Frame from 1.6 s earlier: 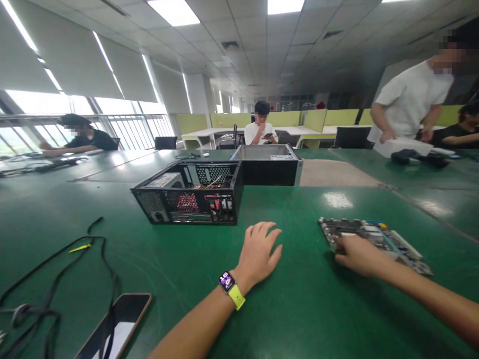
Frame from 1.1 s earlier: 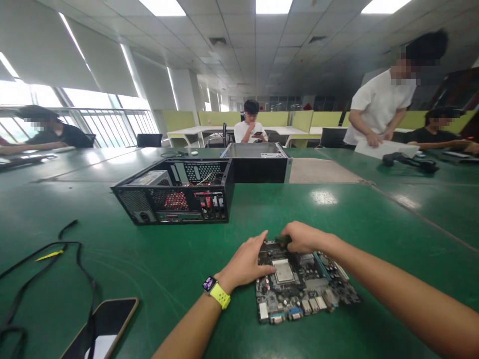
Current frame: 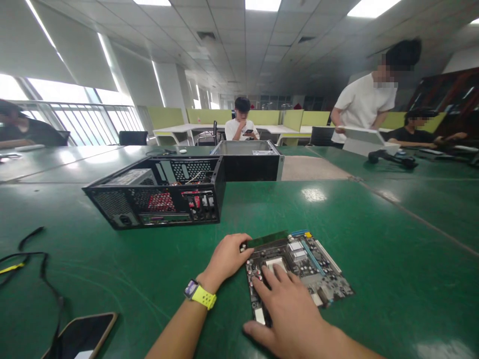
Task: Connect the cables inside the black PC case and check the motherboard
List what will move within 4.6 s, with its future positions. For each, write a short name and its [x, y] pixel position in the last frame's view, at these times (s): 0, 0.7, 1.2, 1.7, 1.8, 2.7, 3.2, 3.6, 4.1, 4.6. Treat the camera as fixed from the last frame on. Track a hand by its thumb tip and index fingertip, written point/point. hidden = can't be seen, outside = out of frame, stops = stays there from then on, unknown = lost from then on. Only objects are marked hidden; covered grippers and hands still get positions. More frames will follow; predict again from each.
loose motherboard: [296, 274] [345, 204] [361, 196] stops
black PC case with power supply: [159, 191] [159, 191] [159, 191] [159, 191] [159, 191] [159, 191] [152, 185] [133, 181] [132, 183] [126, 183]
green RAM stick: [267, 240] [344, 184] [344, 184] [344, 184] [344, 184] [344, 184] [344, 184] hidden hidden hidden
left hand: [253, 249]/[255, 243] [249, 250]/[246, 233] [249, 255]/[245, 235] [252, 256]/[248, 237] [253, 254]/[247, 237] [246, 233]/[239, 214] [211, 192]/[211, 179] [179, 190]/[176, 179] stops
right hand: [245, 332]/[251, 279] [324, 212]/[328, 211] [336, 196]/[348, 204] [337, 203]/[345, 201] [335, 205]/[342, 202] [304, 204]/[307, 198] [255, 177]/[262, 169] [240, 169]/[246, 158] [239, 162]/[243, 160] [240, 172]/[244, 170]

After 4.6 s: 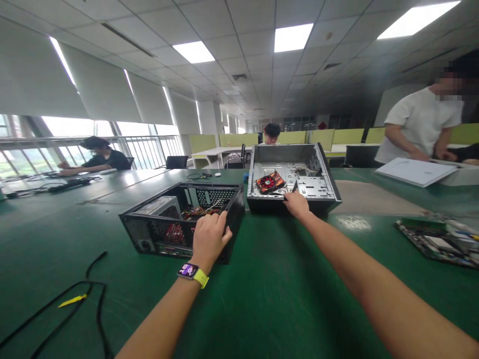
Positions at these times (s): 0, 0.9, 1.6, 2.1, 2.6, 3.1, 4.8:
loose motherboard: [445, 242] [445, 242] [445, 242] [445, 242] [445, 242] [445, 242] [460, 243]
PC case with silver interior: [290, 179] [296, 182] [300, 185] [300, 187] [297, 181] [292, 179] [293, 190]
right hand: [284, 202]/[287, 199] [286, 228]/[289, 226] [286, 232]/[289, 228] [285, 232]/[288, 229] [283, 224]/[288, 221] [280, 209]/[285, 197] [417, 256]/[419, 246]

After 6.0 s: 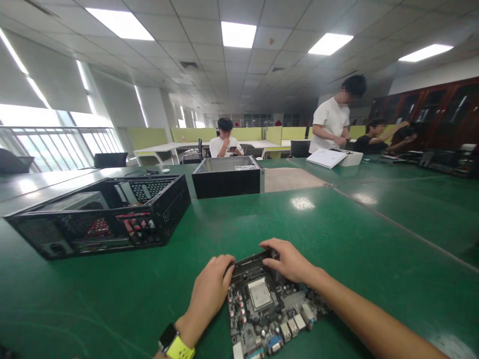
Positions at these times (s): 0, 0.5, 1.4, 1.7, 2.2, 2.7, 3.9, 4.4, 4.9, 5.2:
loose motherboard: [271, 304] [269, 307] [262, 312] [263, 309] [261, 292] [260, 289] stops
left hand: [233, 268]/[238, 268] [229, 266]/[232, 268] [224, 271]/[228, 269] [225, 272]/[228, 267] [225, 274]/[229, 272] [222, 279]/[231, 273] [224, 275]/[225, 279] [226, 275]/[230, 272] stops
right hand: [265, 263]/[259, 251] [266, 255]/[263, 246] [270, 252]/[265, 252] [270, 250]/[265, 250] [270, 251]/[265, 251] [270, 250]/[265, 250] [269, 251]/[266, 251] stops

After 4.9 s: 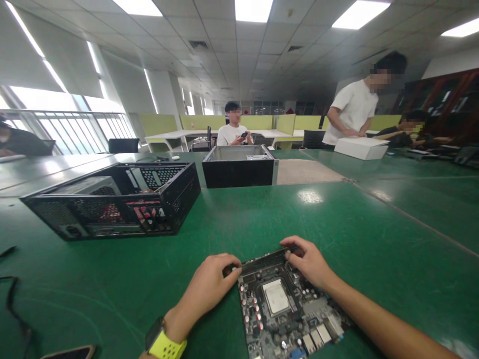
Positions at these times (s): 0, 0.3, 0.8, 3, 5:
loose motherboard: [287, 306] [286, 305] [285, 305] [312, 253] [363, 194]
green RAM stick: [263, 259] [262, 259] [261, 259] [286, 234] hidden
left hand: [241, 270]/[244, 271] [240, 269]/[243, 271] [240, 267]/[243, 272] [230, 253]/[230, 251] unknown
right hand: [287, 255]/[280, 246] [285, 254]/[280, 247] [285, 251]/[280, 248] [279, 290]/[271, 261] [333, 190]/[334, 188]

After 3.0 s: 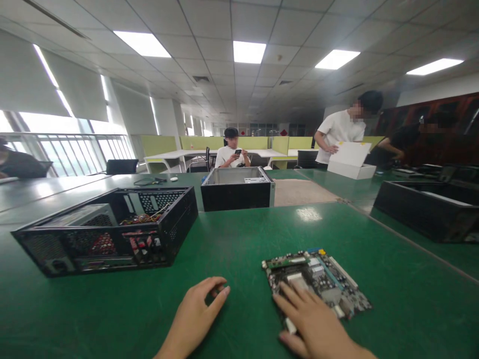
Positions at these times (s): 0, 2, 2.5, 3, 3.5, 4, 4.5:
loose motherboard: [314, 284] [361, 217] [359, 217] [349, 221] stops
black PC case with power supply: [112, 230] hidden [273, 304] stops
green RAM stick: [287, 263] hidden hidden [318, 177] hidden hidden hidden
bundle of colored power cables: [144, 218] [144, 218] [144, 218] [198, 239] [250, 259] [257, 262] [258, 262]
right hand: [282, 332]/[272, 296] [331, 212]/[331, 210] [336, 215]/[334, 214] [316, 185]/[318, 185] [259, 291]/[261, 279] [275, 302]/[283, 288] [286, 281]/[284, 280]

